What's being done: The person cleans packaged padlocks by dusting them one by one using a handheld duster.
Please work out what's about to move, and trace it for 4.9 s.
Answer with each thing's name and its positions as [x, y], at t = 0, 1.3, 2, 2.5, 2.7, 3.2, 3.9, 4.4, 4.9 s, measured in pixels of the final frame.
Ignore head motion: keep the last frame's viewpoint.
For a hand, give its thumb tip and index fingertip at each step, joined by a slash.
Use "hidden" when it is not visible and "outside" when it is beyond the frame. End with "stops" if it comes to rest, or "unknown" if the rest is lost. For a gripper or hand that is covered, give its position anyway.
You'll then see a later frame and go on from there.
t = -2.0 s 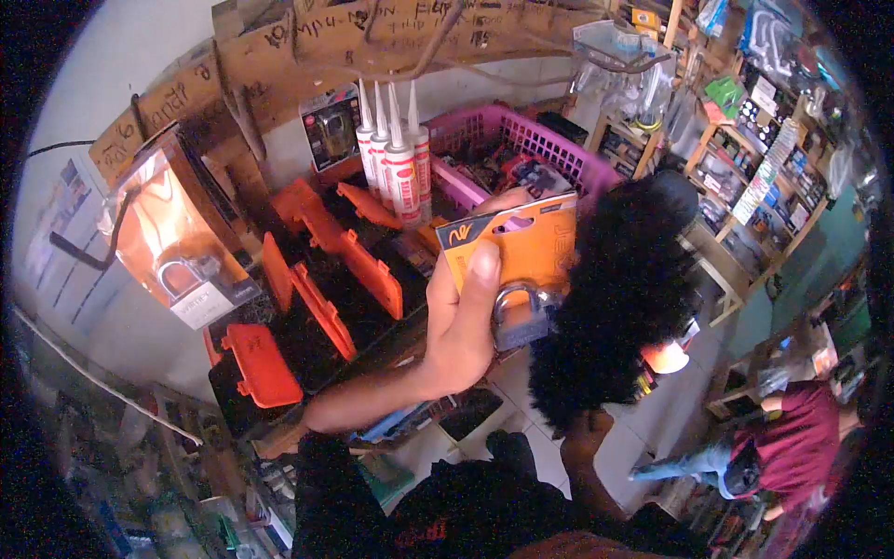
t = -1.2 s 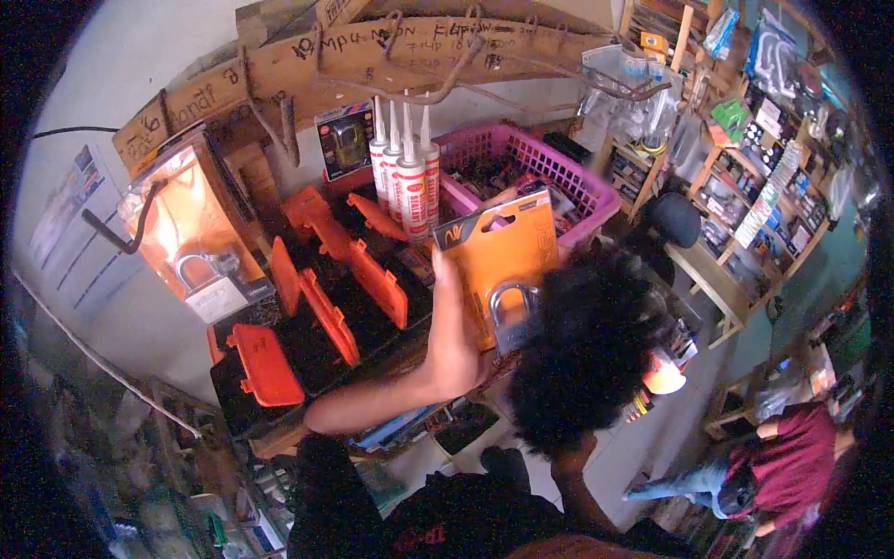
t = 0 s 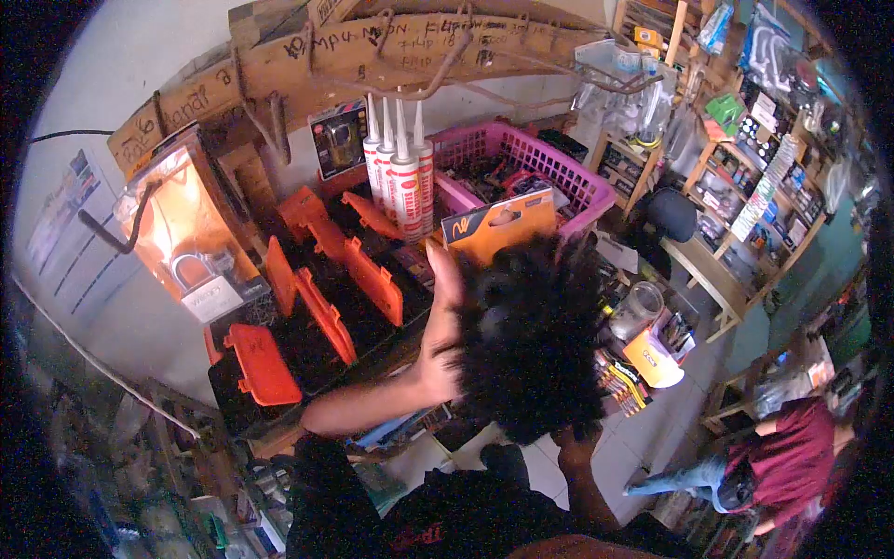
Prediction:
padlock in orange card packaging: [496, 235] [516, 274] [494, 223] [484, 261] [498, 274] [484, 267] [503, 270] [480, 229] [493, 266]
black feather duster: [531, 340] [609, 339] [525, 338] [564, 326] [590, 310] [570, 313] [609, 306] [527, 336] [590, 312]
left hand: [421, 242]/[519, 221] [435, 257]/[516, 230] [422, 242]/[500, 200] [423, 244]/[498, 200] [424, 242]/[507, 200] [423, 234]/[511, 196] [435, 242]/[515, 205] [414, 258]/[496, 192] [430, 235]/[487, 202]

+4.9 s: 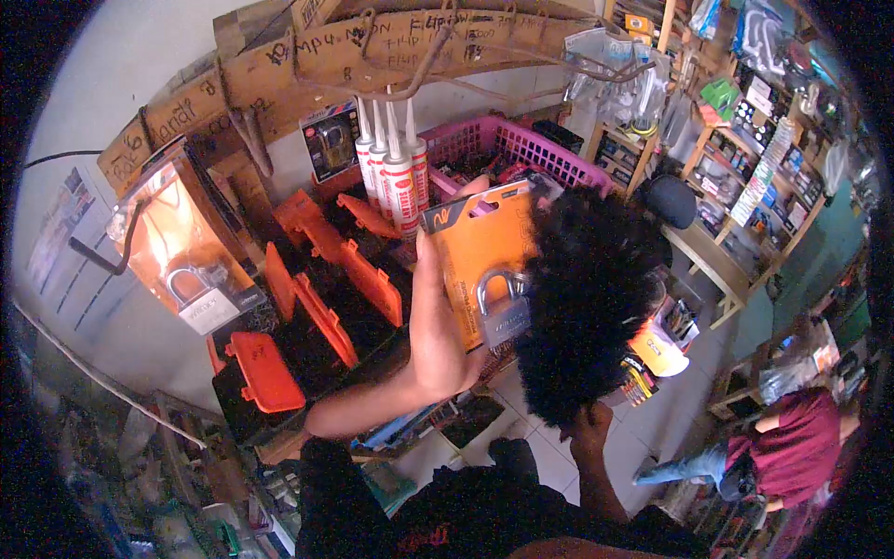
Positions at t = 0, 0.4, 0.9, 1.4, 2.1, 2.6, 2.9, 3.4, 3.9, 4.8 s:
padlock in orange card packaging: [486, 266] [461, 253] [480, 271] [474, 284] [508, 350] [521, 362] [519, 333] [519, 358] [515, 324] [519, 311]
black feather duster: [591, 305] [547, 320] [580, 301] [571, 299] [590, 300] [604, 302] [606, 298] [603, 305] [617, 302] [599, 304]
left hand: [420, 237]/[478, 200] [418, 246]/[473, 203] [417, 247]/[474, 199] [439, 259]/[511, 204] [509, 268]/[541, 262] [541, 289]/[555, 283] [511, 263]/[544, 260] [540, 279]/[562, 278] [491, 245]/[547, 243] [492, 241]/[549, 240]
right hand: [572, 407]/[573, 425] [571, 412]/[570, 430] [573, 407]/[573, 424] [597, 388]/[606, 404] [637, 369]/[644, 364] [641, 374]/[649, 373] [651, 376]/[657, 378] [647, 380]/[660, 374] [653, 379]/[662, 368] [642, 379]/[652, 365]

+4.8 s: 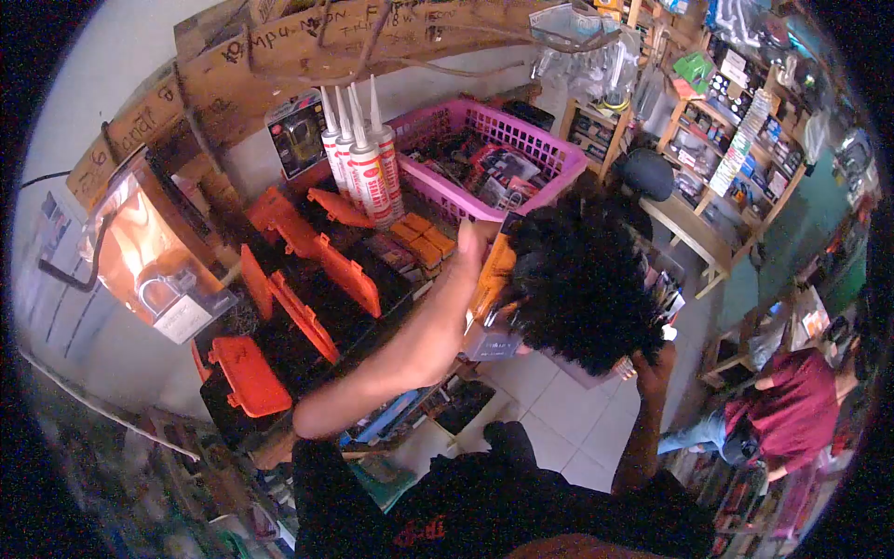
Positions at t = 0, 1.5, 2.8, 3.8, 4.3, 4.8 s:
padlock in orange card packaging: [492, 291] [494, 279] [493, 273] [482, 273] stops
black feather duster: [580, 279] [592, 287] [613, 268] [576, 277] [573, 284] [578, 286]
left hand: [456, 219]/[519, 216] [445, 220]/[506, 210] [441, 222]/[504, 216] [443, 212]/[505, 196] [435, 213]/[508, 204] [433, 213]/[501, 198]
right hand: [630, 352]/[639, 338] [631, 346]/[641, 335] [642, 346]/[658, 330] [619, 344]/[632, 334] [619, 346]/[632, 331] [622, 348]/[642, 331]

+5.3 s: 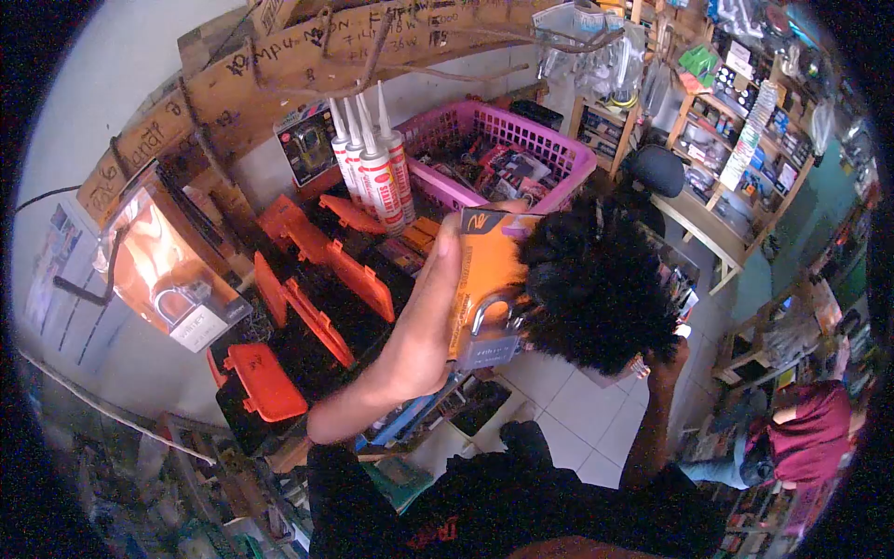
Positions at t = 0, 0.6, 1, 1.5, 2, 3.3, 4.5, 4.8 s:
padlock in orange card packaging: [492, 285] [487, 290] [496, 300] [499, 298] [493, 342] [424, 223] [437, 213] [452, 197]
black feather duster: [596, 286] [588, 286] [588, 294] [580, 283] [555, 279] [504, 331] [475, 340] [476, 327]
left hand: [442, 226]/[505, 207] [456, 232]/[518, 220] [470, 244]/[529, 229] [478, 245]/[518, 234] [500, 270]/[523, 229] [352, 204]/[425, 156] [367, 226]/[416, 151] [381, 211]/[446, 151]
right hand: [641, 349]/[656, 336] [638, 349]/[651, 333] [626, 346]/[641, 327] [622, 347]/[635, 325] [612, 351]/[623, 341] [536, 408]/[544, 428] [513, 420]/[521, 432] [513, 420]/[519, 435]

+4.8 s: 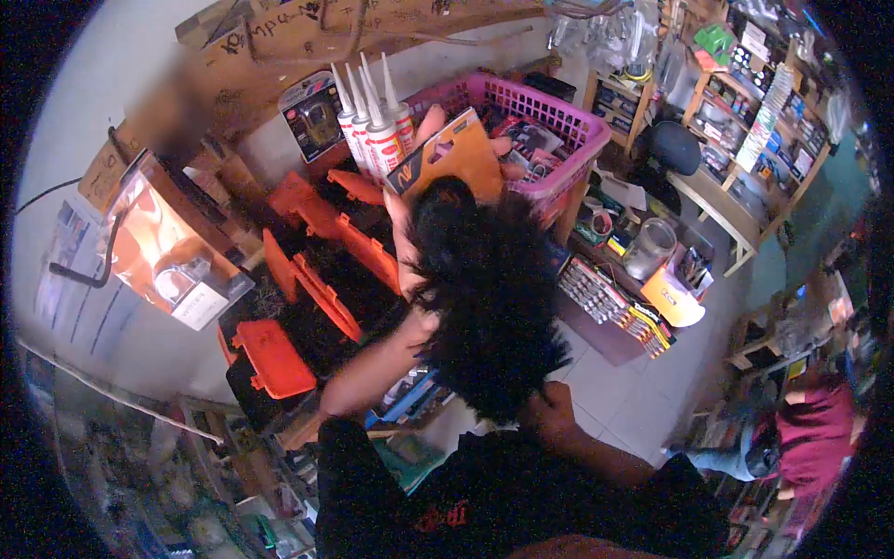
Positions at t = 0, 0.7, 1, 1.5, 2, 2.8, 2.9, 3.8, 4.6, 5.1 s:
padlock in orange card packaging: [454, 162] [471, 178] [468, 150] [446, 153] [445, 189] [464, 203] [499, 155] [473, 217] [496, 206] [508, 271]
black feather duster: [487, 300] [494, 311] [488, 288] [511, 271] [538, 245] [543, 236] [500, 262] [542, 226] [554, 265] [578, 247]
left hand: [378, 178]/[448, 116] [411, 189]/[457, 121] [389, 179]/[451, 109] [372, 182]/[435, 115] [397, 182]/[439, 117] [423, 202]/[451, 146] [419, 212]/[461, 170] [434, 181]/[471, 152] [456, 163]/[509, 139] [494, 188]/[546, 188]
right hand: [524, 397]/[529, 413] [517, 405]/[519, 404] [536, 392]/[536, 407] [553, 377]/[556, 394] [561, 363]/[567, 387] [560, 359]/[565, 380] [557, 362]/[562, 383] [565, 344]/[564, 366] [563, 365]/[565, 382] [638, 324]/[647, 336]

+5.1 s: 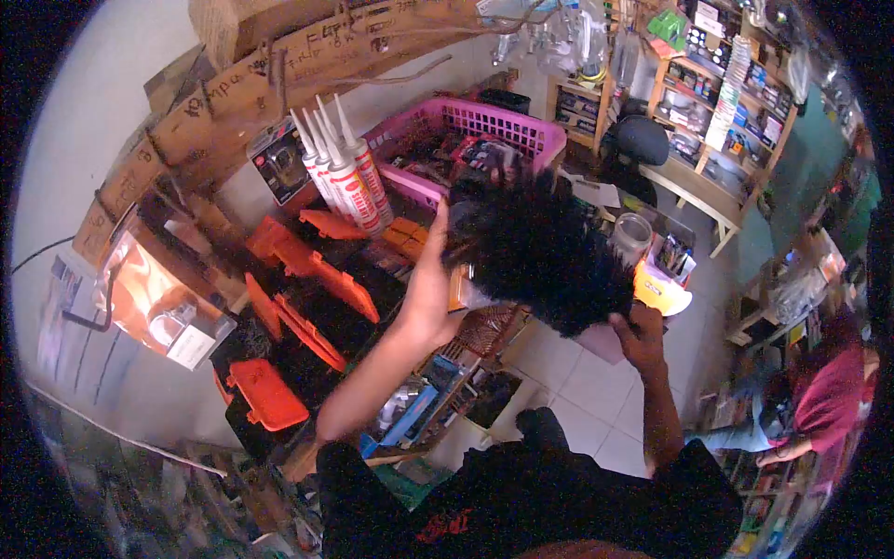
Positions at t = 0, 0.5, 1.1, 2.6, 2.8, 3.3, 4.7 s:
padlock in orange card packaging: [461, 286] [470, 296] [444, 230] [391, 223] [390, 193] [370, 272] [375, 464]
black feather duster: [541, 254] [548, 256] [525, 272] [500, 309] [473, 295] [465, 335] [438, 176]
left hand: [436, 211]/[490, 203] [449, 206]/[507, 213] [406, 189]/[461, 167] [332, 221]/[367, 175] [329, 242]/[371, 188] [296, 328]/[334, 248] [342, 470]/[353, 420]
right hand: [612, 319]/[623, 330] [623, 311]/[630, 307] [566, 358]/[578, 372] [546, 389]/[557, 407] [531, 393]/[543, 412] [504, 416]/[516, 429] [465, 166]/[464, 122]

